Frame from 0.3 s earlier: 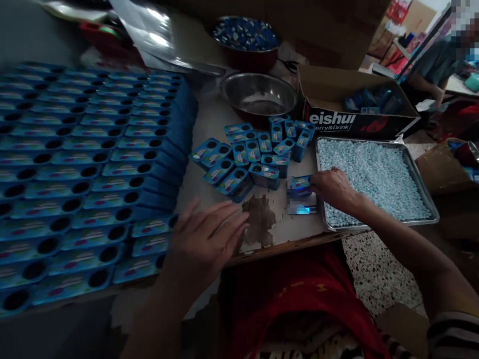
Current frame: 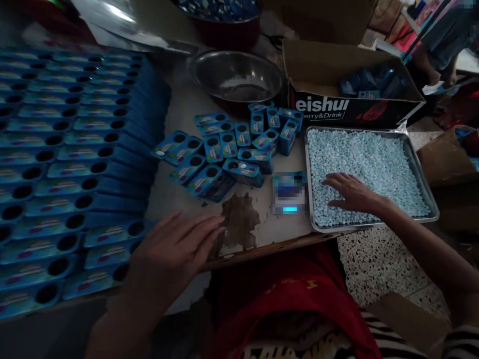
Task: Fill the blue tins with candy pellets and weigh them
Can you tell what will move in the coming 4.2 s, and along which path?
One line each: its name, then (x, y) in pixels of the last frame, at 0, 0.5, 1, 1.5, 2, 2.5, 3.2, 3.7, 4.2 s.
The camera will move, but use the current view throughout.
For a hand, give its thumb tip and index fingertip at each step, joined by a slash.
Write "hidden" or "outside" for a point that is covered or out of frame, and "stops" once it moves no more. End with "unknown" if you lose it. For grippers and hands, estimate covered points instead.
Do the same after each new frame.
blue candy tin: (289, 183) (289, 183) (289, 183) (319, 171) (335, 176) (342, 169) (343, 169) (342, 167) (346, 163)
handful of candy pellets: hidden (370, 172) (364, 166) (354, 152) (358, 165) (365, 160) (374, 154) (378, 156) hidden
left hand: (216, 229)/(230, 219) (246, 211)/(253, 202) (280, 190)/(275, 164) (321, 178)/(321, 163) (337, 183)/(338, 169) (343, 175)/(345, 160) (344, 177)/(346, 164) (340, 173)/(346, 161) (346, 173)/(348, 158)
right hand: (330, 200)/(325, 184) (364, 161)/(356, 171) (369, 146)/(349, 163) (367, 120)/(342, 140) (386, 140)/(361, 158) (358, 191)/(358, 172) (393, 134)/(379, 141) (412, 131)/(385, 147) unknown

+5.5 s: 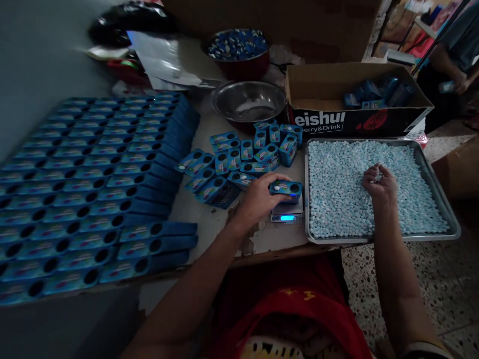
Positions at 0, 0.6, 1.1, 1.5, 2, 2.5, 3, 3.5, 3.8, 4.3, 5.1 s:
blue candy tin: (285, 190) (279, 194) (279, 194) (279, 194) (279, 194) (279, 194) (287, 190) (304, 192) (293, 189) (284, 197) (280, 198)
handful of candy pellets: (376, 177) (343, 184) (356, 187) (361, 185) (362, 188) hidden hidden hidden hidden hidden hidden
left hand: (290, 195)/(290, 182) (270, 204)/(267, 188) (232, 213)/(230, 201) (258, 197)/(256, 188) (275, 189)/(275, 188) (320, 190)/(326, 187) (288, 197)/(281, 184) (291, 193)/(304, 186) (290, 193)/(285, 181) (282, 206)/(274, 187) (250, 203)/(245, 184)
right hand: (376, 164)/(381, 166) (336, 171)/(341, 173) (348, 172)/(352, 172) (355, 173)/(359, 173) (356, 179)/(359, 176) (369, 161)/(359, 171) (323, 180)/(321, 188) (318, 184)/(318, 187) (314, 192)/(313, 187) (302, 182)/(307, 187) (283, 189)/(289, 186)

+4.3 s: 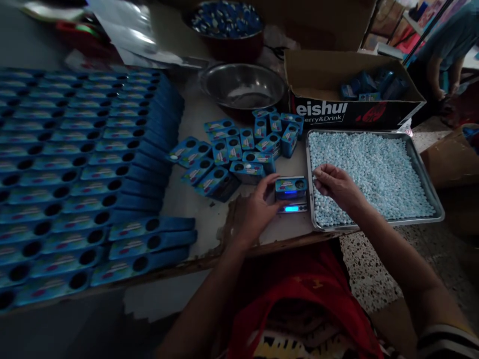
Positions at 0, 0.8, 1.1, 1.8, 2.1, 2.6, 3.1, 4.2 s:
blue candy tin: (290, 187) (288, 188) (288, 188) (169, 185) (124, 183) (157, 211) (148, 211) (148, 211)
blue candy tin: (247, 172) (247, 172) (247, 172) (247, 172) (245, 173) (273, 185) (289, 186) (293, 185)
left hand: (287, 197)/(277, 178) (260, 194)/(254, 174) (276, 191)/(273, 166) (175, 188)/(171, 164) (122, 183)/(123, 160) (158, 207)/(172, 195) (214, 219)/(224, 205) (275, 183)/(307, 178)
right hand: (313, 171)/(315, 177) (293, 179)/(298, 176) (294, 181)/(299, 178) (267, 165)/(268, 163) (240, 176)/(246, 172) (266, 178)/(278, 178) (289, 179)/(299, 177) (358, 161)/(353, 171)

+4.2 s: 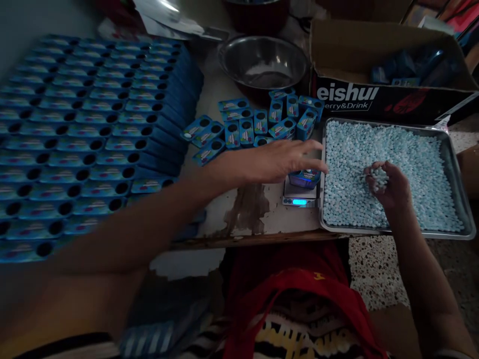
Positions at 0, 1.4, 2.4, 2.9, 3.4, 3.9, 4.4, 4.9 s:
blue candy tin: (305, 177) (307, 176) (352, 158) (304, 176) (292, 175) (292, 175) (308, 173) (115, 126)
handful of candy pellets: (379, 178) (340, 177) (349, 178) (352, 180) hidden hidden hidden hidden
left hand: (286, 174)/(321, 173) (300, 178)/(314, 172) (332, 157)/(340, 148) (301, 183)/(294, 162) (250, 179)/(246, 161) (265, 177)/(258, 152) (310, 182)/(310, 155) (135, 138)/(116, 106)
right hand: (383, 160)/(375, 170) (341, 170)/(336, 170) (351, 169)/(354, 164) (349, 163)/(346, 171) (322, 159)/(325, 160) (308, 156)/(315, 162) (332, 159)/(334, 163) (248, 170)/(241, 160)

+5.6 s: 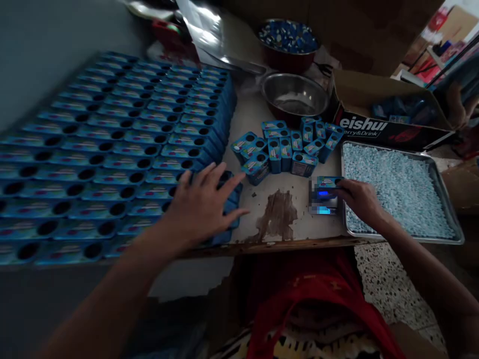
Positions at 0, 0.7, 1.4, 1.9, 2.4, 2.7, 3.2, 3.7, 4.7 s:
blue candy tin: (223, 179) (211, 178) stops
handful of candy pellets: hidden hidden (396, 194) (387, 188) (369, 190) (369, 188) (368, 184) hidden hidden
left hand: (243, 200)/(243, 176) (285, 202)/(292, 192) (316, 194)/(320, 171) (331, 197)/(327, 178) (328, 192)/(323, 175) (321, 192)/(318, 178) (306, 194)/(303, 181) (298, 202)/(294, 186) (302, 201)/(298, 186)
right hand: (335, 189)/(335, 192) (362, 207)/(360, 196) (398, 178)/(381, 186) (388, 175)/(383, 184) (367, 180)/(364, 180) (369, 185)/(365, 185) (370, 183)/(363, 176) (351, 178)/(346, 184) (363, 175)/(361, 177)

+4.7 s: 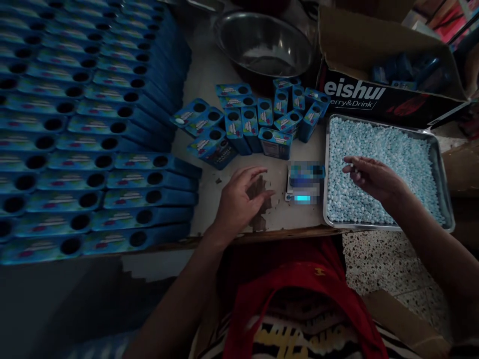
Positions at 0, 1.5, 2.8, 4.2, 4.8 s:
left hand: (272, 189)/(268, 171) (237, 189)/(242, 193) (249, 196)/(249, 190) (257, 200)/(257, 191) (257, 200)/(257, 190)
right hand: (347, 159)/(346, 161) (314, 169)/(319, 168) (323, 168)/(324, 166) (327, 172)/(329, 170) (317, 172)/(315, 166)

